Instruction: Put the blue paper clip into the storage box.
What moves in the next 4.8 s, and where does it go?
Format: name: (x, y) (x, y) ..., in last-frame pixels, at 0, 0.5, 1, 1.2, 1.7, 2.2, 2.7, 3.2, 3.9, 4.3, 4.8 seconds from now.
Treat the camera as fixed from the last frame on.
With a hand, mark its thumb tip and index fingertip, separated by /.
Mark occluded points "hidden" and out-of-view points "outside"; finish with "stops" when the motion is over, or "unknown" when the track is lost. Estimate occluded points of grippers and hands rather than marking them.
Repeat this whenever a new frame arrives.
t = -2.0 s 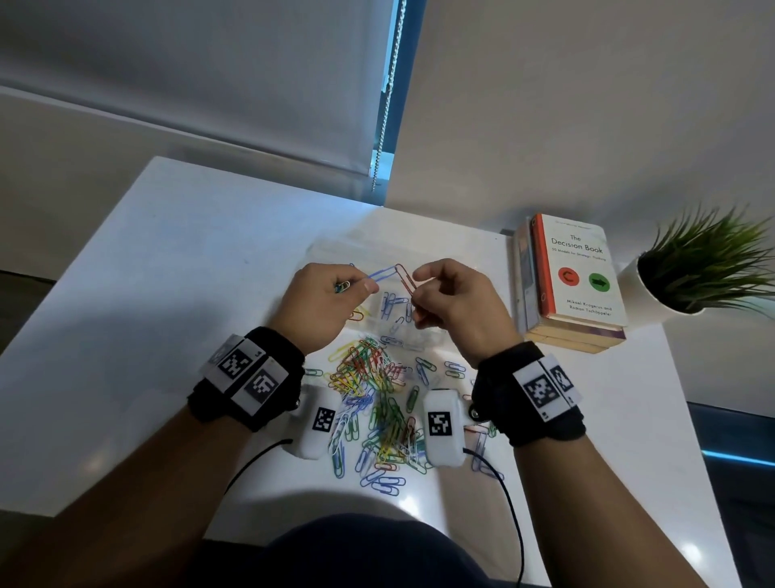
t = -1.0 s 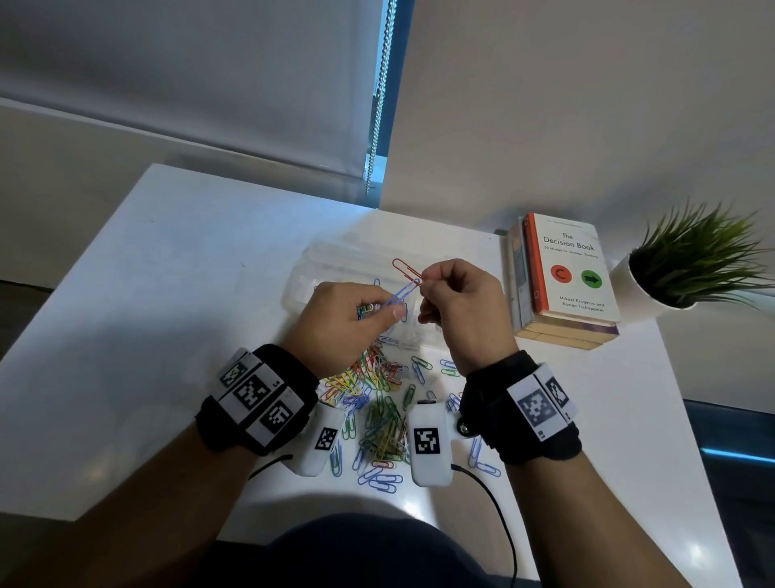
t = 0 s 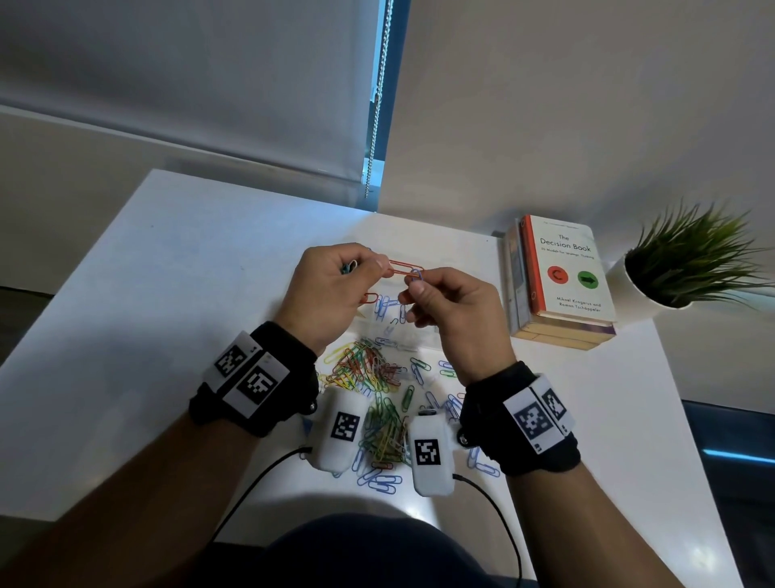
blue paper clip: (413, 278) (415, 283) (408, 289) (410, 293) (428, 297) (431, 284) (423, 274) (403, 310) (407, 296) hidden hidden
red paper clip: (404, 268) (404, 284) (400, 290) (402, 294) (409, 291) (409, 276) (424, 265) (411, 275) (376, 286) (399, 323) (317, 290)
bunch of colored paper clips: (349, 267) (354, 272) (363, 276) (367, 276) (363, 274) (358, 268) (370, 277) (373, 281) (346, 288) (368, 322) (279, 317)
left hand: (379, 254)/(390, 273) (392, 268)/(390, 290) (390, 277)/(394, 299) (400, 277)/(393, 301) (384, 278)/(384, 295) (382, 264)/(387, 282) (398, 259)/(412, 275) (407, 279)/(408, 290) (370, 286)/(371, 296) (395, 326)/(390, 336) (280, 287)/(290, 302)
right hand: (413, 284)/(407, 283) (423, 276)/(421, 274) (410, 287)/(415, 296) (414, 291)/(422, 301) (432, 288)/(437, 303) (435, 283)/(439, 295) (422, 280)/(414, 283) (409, 309)/(399, 307) (409, 277)/(408, 280) (399, 323)/(400, 327) (333, 276)/(334, 279)

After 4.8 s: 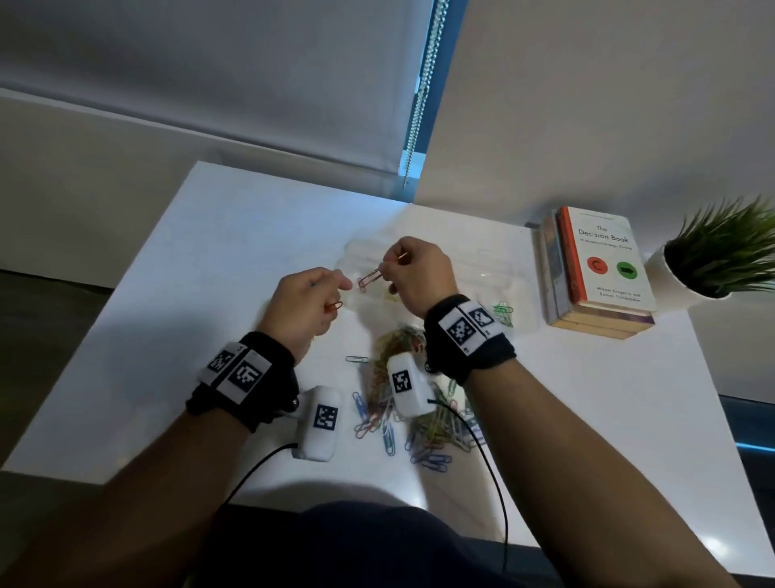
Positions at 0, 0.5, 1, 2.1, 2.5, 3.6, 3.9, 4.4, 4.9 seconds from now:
bunch of colored paper clips: (337, 304) (334, 307) (365, 317) (331, 269) (331, 280) (405, 309) (404, 296) (362, 291) (376, 299)
red paper clip: hidden hidden (411, 292) (400, 264) (368, 283) hidden hidden hidden hidden
left hand: (336, 276)/(347, 290) (341, 276)/(352, 293) (379, 290)/(391, 300) (350, 262)/(363, 268) (354, 276)/(365, 285) (404, 273)/(440, 283) (406, 273)/(434, 276) (367, 272)/(384, 272) (372, 269)/(407, 266)
right hand: (384, 266)/(387, 268) (342, 311)/(350, 303) (431, 296)/(427, 298) (419, 271)/(420, 265) (381, 261)/(382, 266) (441, 292)/(446, 291) (411, 328)/(413, 324) (443, 286)/(445, 283) (393, 285)/(397, 281)

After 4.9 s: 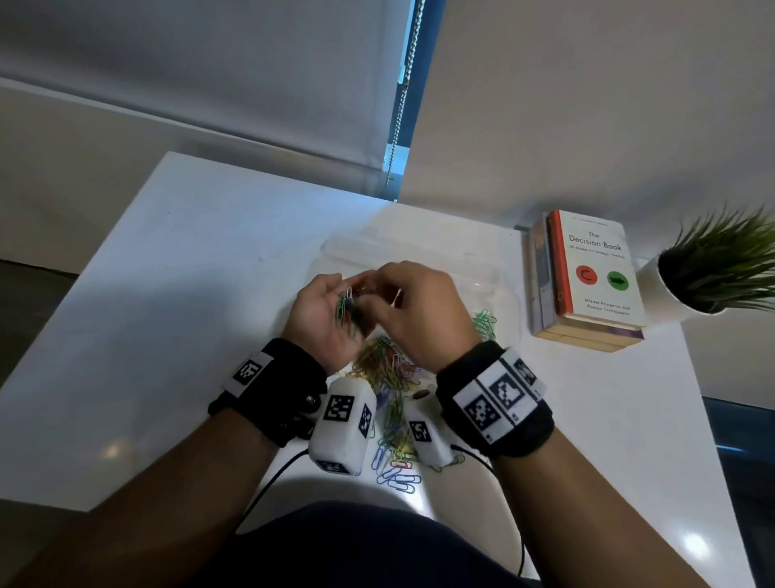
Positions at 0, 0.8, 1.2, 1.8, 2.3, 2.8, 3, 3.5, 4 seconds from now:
bunch of colored paper clips: (346, 309) (363, 296) (363, 309) (378, 308) (366, 301) (374, 304) (383, 308) (402, 319) (414, 316)
green paper clip: hidden hidden hidden (389, 299) (461, 289) (489, 314) (487, 322) hidden hidden
left hand: (343, 276)/(380, 274) (343, 269)/(380, 261) (334, 261)/(397, 268) (350, 268)/(400, 275) (350, 266)/(384, 270) (362, 269)/(392, 273) (372, 273)/(403, 278) (389, 285)/(422, 289) (410, 286)/(437, 293)
right hand: (360, 297)/(366, 292) (393, 309)/(386, 295) (369, 315)/(347, 288) (394, 308)/(399, 305) (466, 297)/(471, 296) (501, 313)/(501, 315) (505, 312)/(496, 309) (517, 314)/(512, 311) (499, 306)/(504, 316)

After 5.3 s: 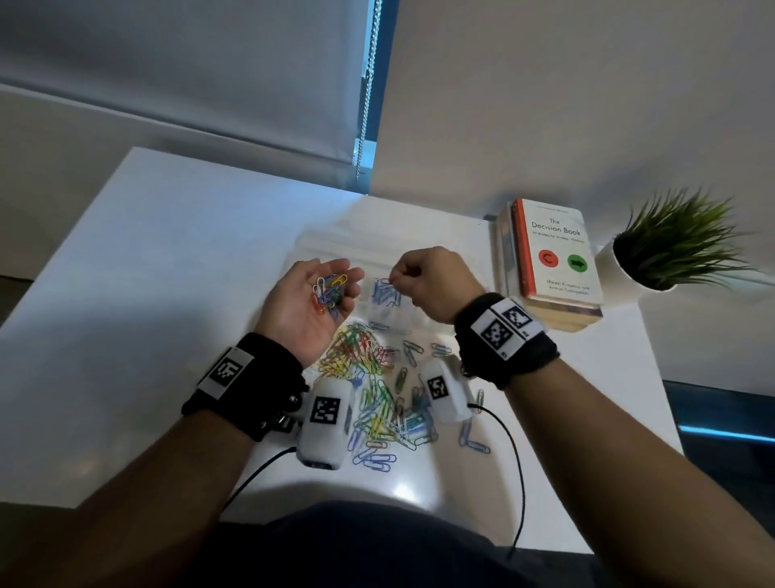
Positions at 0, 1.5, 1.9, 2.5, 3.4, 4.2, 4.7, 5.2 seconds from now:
bunch of colored paper clips: (328, 292) (285, 306) (277, 291) (306, 282) (314, 296) (349, 302) (360, 311) (361, 314)
green paper clip: hidden hidden hidden hidden (355, 273) (459, 289) hidden hidden
white paper clip: hidden hidden hidden hidden hidden (363, 293) (379, 298) (406, 285)
left hand: (320, 261)/(348, 265) (290, 278)/(316, 275) (281, 260)/(305, 262) (288, 246)/(326, 242) (315, 259)/(351, 257) (361, 284)/(378, 275) (359, 282)/(392, 276) (366, 282)/(399, 279)
right hand: (395, 279)/(392, 284) (329, 296)/(333, 302) (359, 281)/(358, 286) (322, 278)/(316, 265) (360, 276)/(367, 278) (463, 283)/(466, 288) (405, 286)/(408, 279) (408, 286)/(420, 285)

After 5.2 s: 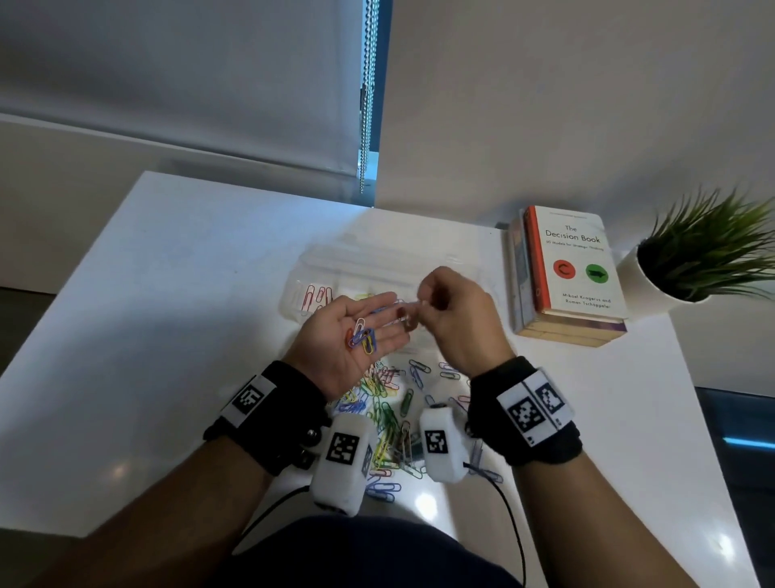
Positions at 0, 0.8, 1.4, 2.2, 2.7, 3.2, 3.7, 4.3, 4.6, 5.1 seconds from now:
bunch of colored paper clips: (361, 336) (365, 339) (351, 315) (319, 311) (330, 313) (303, 316) (297, 314) hidden hidden hidden
yellow paper clip: hidden hidden hidden (327, 307) (341, 311) (365, 294) hidden hidden hidden hidden
blue paper clip: hidden hidden hidden (316, 319) (330, 322) (301, 325) (296, 322) (326, 320) (335, 315) (364, 308)
white paper clip: hidden hidden hidden (314, 304) (326, 302) (305, 307) (299, 304) (307, 314) (318, 329) hidden
left hand: (365, 303)/(401, 298) (368, 345)/(406, 310) (347, 321)/(365, 259) (320, 289)/(331, 251) (319, 281)/(351, 249) (285, 279)/(322, 255) (273, 271)/(317, 253) (296, 286)/(326, 256) (332, 316)/(343, 270) (353, 314)/(354, 305)
right hand: (409, 307)/(421, 305) (383, 308)/(370, 303) (372, 324)/(364, 317) (395, 300)/(401, 307) (339, 321)/(351, 322) (369, 297)/(372, 303) (344, 294)/(349, 296) (337, 318)/(341, 318) (347, 313)/(349, 319) (372, 317)/(370, 318)

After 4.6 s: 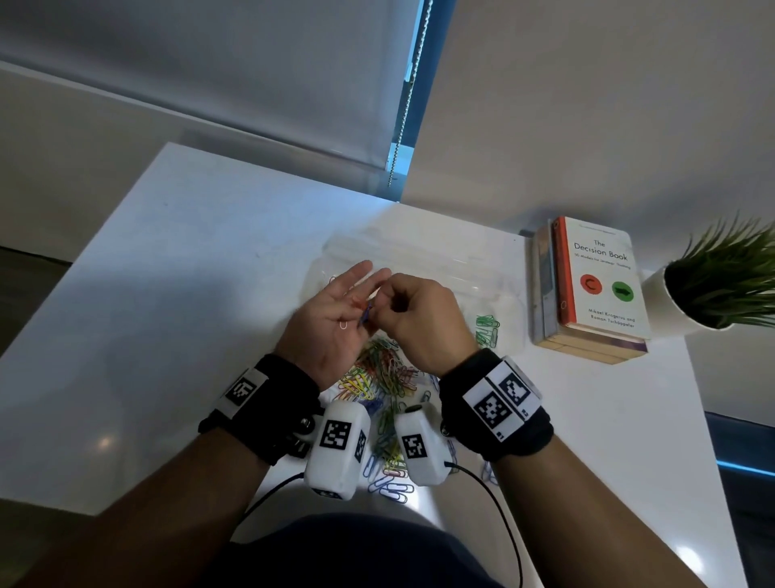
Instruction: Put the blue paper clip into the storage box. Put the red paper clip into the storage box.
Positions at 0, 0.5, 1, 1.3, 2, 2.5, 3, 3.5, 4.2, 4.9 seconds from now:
blue paper clip: (366, 312) (395, 307) (402, 308) (402, 309) (323, 263) (335, 289) (425, 305) hidden hidden hidden
white paper clip: (345, 324) hidden hidden hidden (308, 292) (327, 313) (345, 334) (367, 325) hidden hidden
clump of yellow, green and blue paper clips: hidden hidden hidden hidden hidden hidden hidden hidden (379, 371) (362, 388)
left hand: (361, 312)/(376, 266) (382, 312)/(386, 303) (386, 307)/(395, 297) (391, 310)/(399, 300) (315, 273)/(326, 265) (329, 294)/(332, 282) (351, 317)/(369, 297) (363, 304)/(383, 287) (356, 318)/(371, 314) (332, 359)/(344, 353)
right hand: (378, 310)/(381, 317) (403, 317)/(401, 318) (410, 305)/(410, 308) (404, 307)/(408, 305) (394, 294)/(396, 293) (336, 276)/(342, 287) (431, 299)/(426, 300) (367, 340)/(375, 334) (444, 315)/(451, 304) (379, 396)/(364, 380)

